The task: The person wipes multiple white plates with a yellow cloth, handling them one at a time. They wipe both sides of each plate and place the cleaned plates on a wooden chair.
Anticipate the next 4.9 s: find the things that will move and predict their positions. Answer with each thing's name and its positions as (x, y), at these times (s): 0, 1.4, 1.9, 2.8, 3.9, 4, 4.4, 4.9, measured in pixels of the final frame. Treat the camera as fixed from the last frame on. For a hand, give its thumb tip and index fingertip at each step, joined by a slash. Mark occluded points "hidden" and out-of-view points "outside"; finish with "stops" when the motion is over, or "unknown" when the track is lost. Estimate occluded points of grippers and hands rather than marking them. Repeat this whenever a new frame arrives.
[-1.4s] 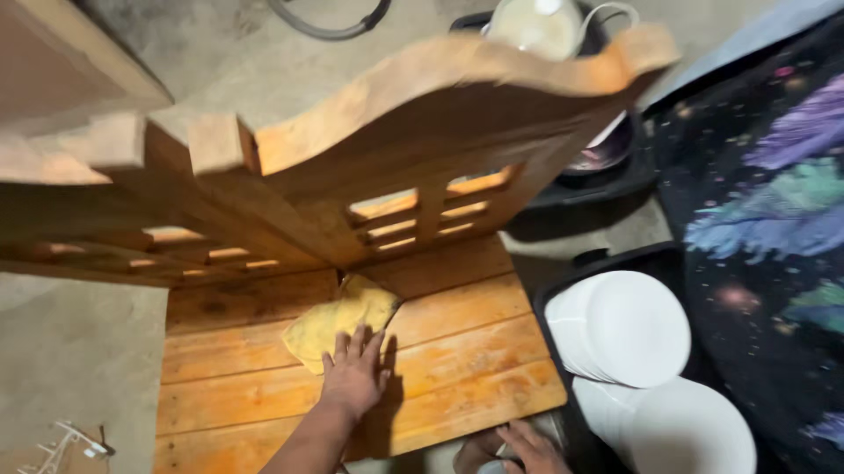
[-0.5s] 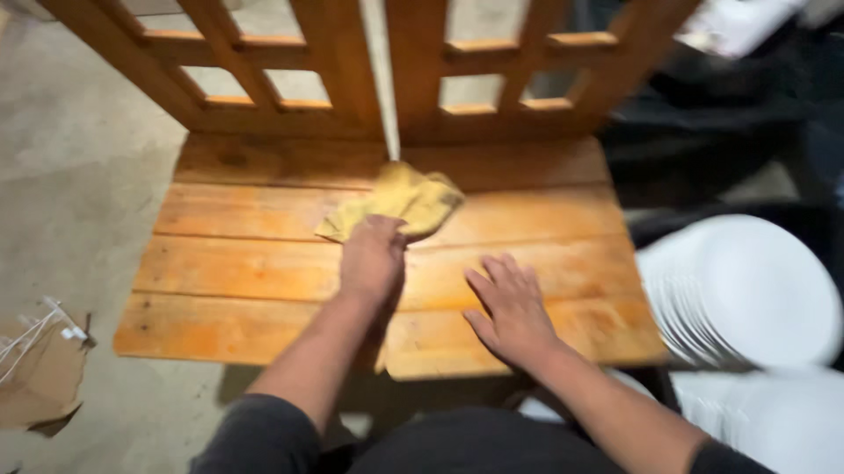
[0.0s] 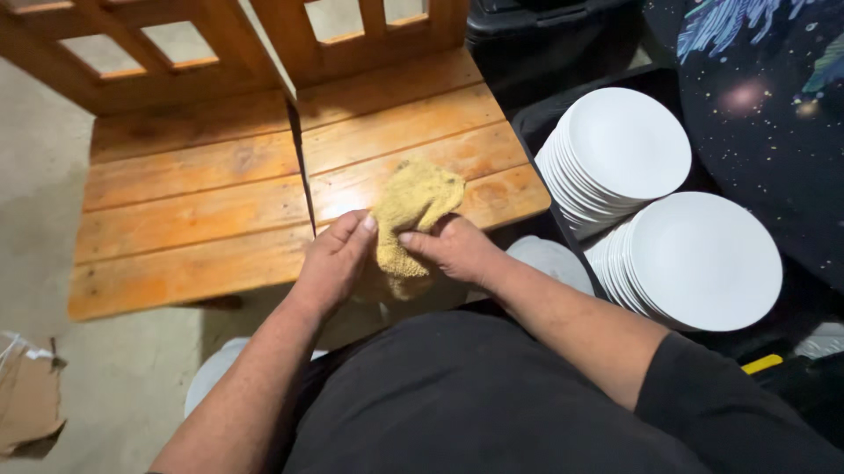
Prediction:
yellow cloth: (411, 217) (397, 214) (381, 215) (387, 176) (393, 191) (380, 197) (370, 212) (401, 259)
left hand: (368, 219)/(378, 227) (346, 240)/(346, 217) (339, 183)/(380, 189) (343, 229)/(332, 193) (313, 170)/(322, 157) (292, 183)/(305, 163) (255, 198)/(269, 181) (341, 250)/(348, 232)
right hand: (406, 233)/(396, 220) (443, 181)/(455, 206) (401, 223)/(409, 178) (425, 203)/(430, 174) (481, 191)/(483, 192) (479, 180)/(480, 185) (466, 178)/(439, 164) (454, 193)/(427, 205)

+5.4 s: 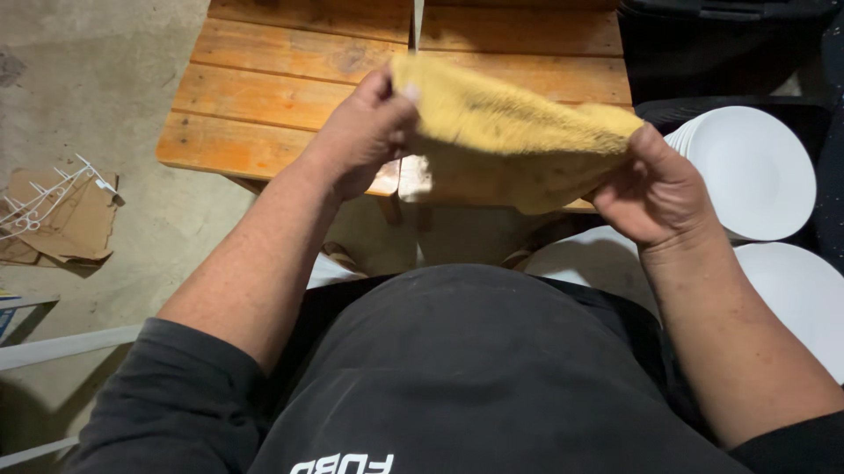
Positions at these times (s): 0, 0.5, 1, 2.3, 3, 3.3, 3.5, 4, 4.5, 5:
yellow cloth: (512, 136) (492, 145) (544, 88) (522, 144) (500, 150) (497, 157) (515, 136) (536, 157) stops
white plate: (752, 172) (752, 172) (752, 172) (752, 172) (752, 172) (752, 172) (752, 172) (752, 172) (768, 153) (755, 156)
left hand: (418, 109)/(411, 78) (419, 80)/(419, 43) (447, 112)/(446, 109) (457, 99)/(447, 76) (469, 179)/(486, 136) (485, 155)/(493, 133) (511, 124)/(515, 107) (486, 156)/(495, 119) (468, 206)/(501, 156) (465, 212)/(495, 157)
right hand: (635, 127)/(592, 114) (614, 123)/(611, 106) (641, 143)/(655, 118) (609, 140)/(624, 115) (556, 204)/(543, 181) (539, 195)/(538, 173) (541, 167)/(545, 156) (602, 148)/(632, 120) (743, 193)/(698, 199) (736, 193)/(708, 188)

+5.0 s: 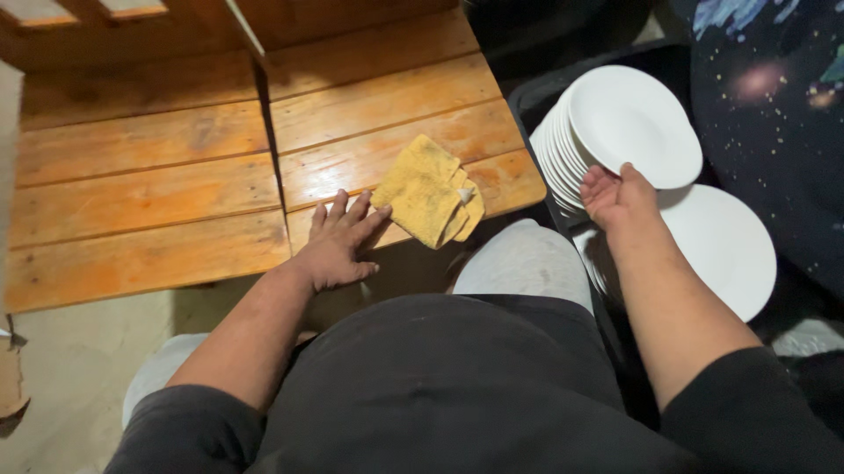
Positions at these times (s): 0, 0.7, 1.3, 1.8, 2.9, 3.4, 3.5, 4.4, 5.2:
yellow cloth: (429, 192) (444, 192) (457, 192) (379, 145) (354, 224) (308, 190) (325, 220) (547, 134) (344, 198)
white plate: (636, 128) (356, 181) (310, 213) (359, 205) (291, 188) (319, 230) (297, 237) (299, 306) (245, 280)
left hand: (374, 271)/(387, 207) (300, 211)/(335, 198) (242, 234)/(283, 236) (281, 198)/(329, 209) (242, 208)/(284, 190) (259, 235)/(305, 200) (248, 227)/(294, 191) (265, 288)/(314, 229) (319, 287)/(334, 237)
right hand: (631, 166)/(606, 168) (445, 210)/(434, 228) (467, 208)/(476, 184) (355, 179)/(346, 138) (372, 279)/(335, 239) (321, 279)/(284, 207) (329, 317)/(304, 240) (529, 145)/(535, 110) (356, 295)/(313, 243)

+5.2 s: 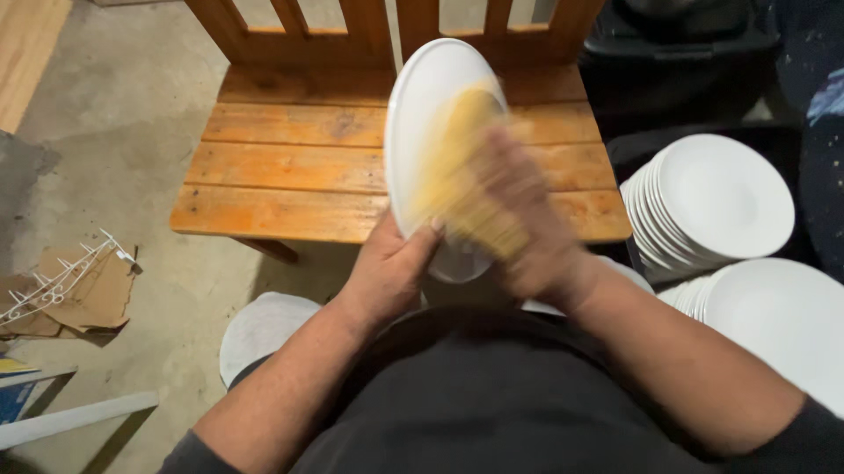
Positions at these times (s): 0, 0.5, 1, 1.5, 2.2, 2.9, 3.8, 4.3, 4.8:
yellow cloth: (464, 171) (544, 92) (565, 254) (552, 219) (511, 242) (501, 236) (537, 211) (537, 220) (502, 231)
white plate: (446, 158) (463, 145) (476, 177) (448, 195) (272, 113) (259, 114) (245, 116) stops
white plate: (727, 196) (727, 196) (727, 196) (727, 196) (727, 196) (727, 196) (727, 196) (701, 186) (691, 193)
left hand: (438, 225)/(452, 196) (452, 251)/(466, 227) (409, 273)/(449, 241) (359, 219)/(358, 187) (252, 168)/(243, 149) (244, 169)/(237, 155) (525, 206)/(518, 202) (520, 207)/(526, 207) (485, 210)/(498, 197)
right hand: (466, 234)/(454, 179) (549, 83)/(520, 89) (597, 166)/(528, 173) (525, 195)/(515, 198) (522, 235)/(509, 233) (509, 231)/(494, 230) (639, 193)/(613, 193) (695, 229)/(655, 246) (677, 228)/(658, 226)

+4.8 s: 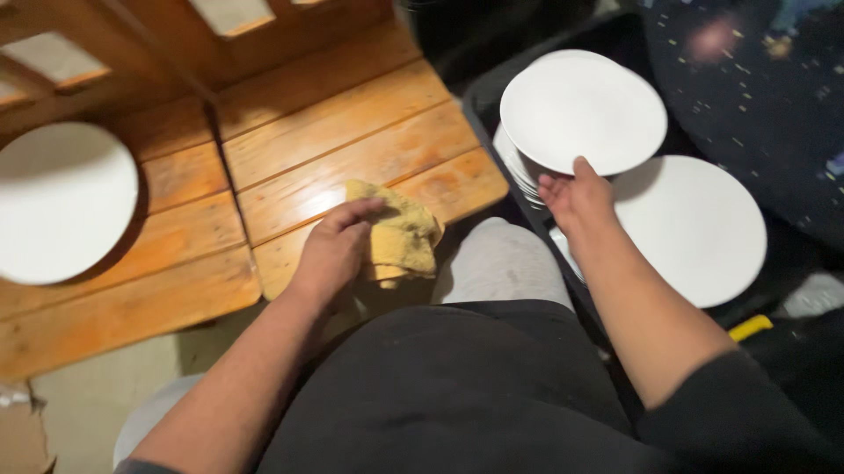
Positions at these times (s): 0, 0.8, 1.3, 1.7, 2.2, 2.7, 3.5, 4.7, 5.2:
yellow cloth: (396, 234) hidden hidden (470, 159) (284, 151) (307, 288) (221, 155) (348, 256) (463, 287)
white plate: (583, 113) (289, 163) (310, 203) (287, 230) (287, 276) (246, 266) (293, 305) (202, 237) (326, 244)
left hand: (368, 220)/(379, 198) (231, 273)/(291, 234) (233, 296)/(291, 265) (236, 301)/(298, 271) (181, 355)/(293, 283) (117, 366)/(251, 272) (155, 404)/(291, 283) (205, 358)/(196, 282) (289, 324)/(251, 344)
right hand: (581, 156)/(563, 157) (417, 231)/(358, 199) (395, 264)/(363, 214) (468, 192)/(458, 168) (316, 211)/(271, 118) (329, 322)/(301, 254) (230, 201)/(195, 92) (368, 280)/(347, 237) (453, 242)/(364, 193)

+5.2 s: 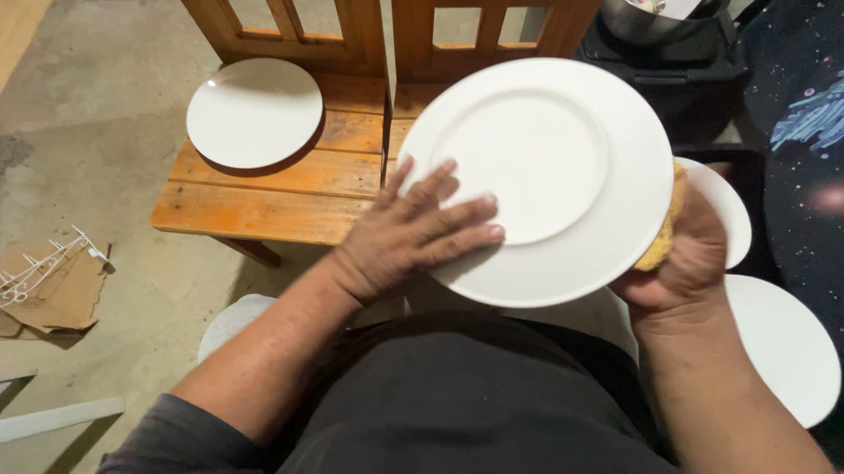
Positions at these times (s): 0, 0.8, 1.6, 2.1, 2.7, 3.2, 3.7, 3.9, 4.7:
yellow cloth: (666, 224) (628, 201) (483, 209) (574, 151) (524, 252) (518, 233) (493, 240) (490, 239) (481, 237)
white plate: (534, 182) (480, 178) (499, 189) (512, 171) (479, 158) (434, 162) (294, 119) (267, 111) (265, 104)
left hand: (463, 236)/(490, 213) (439, 210)/(467, 192) (478, 256)/(491, 230) (493, 274)/(504, 251) (429, 240)/(468, 206) (363, 201)/(372, 185) (260, 158)/(263, 155) (245, 149)/(247, 147) (238, 149)/(236, 142)
right hand: (696, 178)/(603, 148) (608, 204)/(614, 184) (486, 270)/(480, 200) (571, 144)/(532, 153) (535, 192)/(502, 184) (505, 195)/(496, 199) (496, 226)/(482, 230) (492, 226)/(480, 228) (484, 223)/(473, 227)

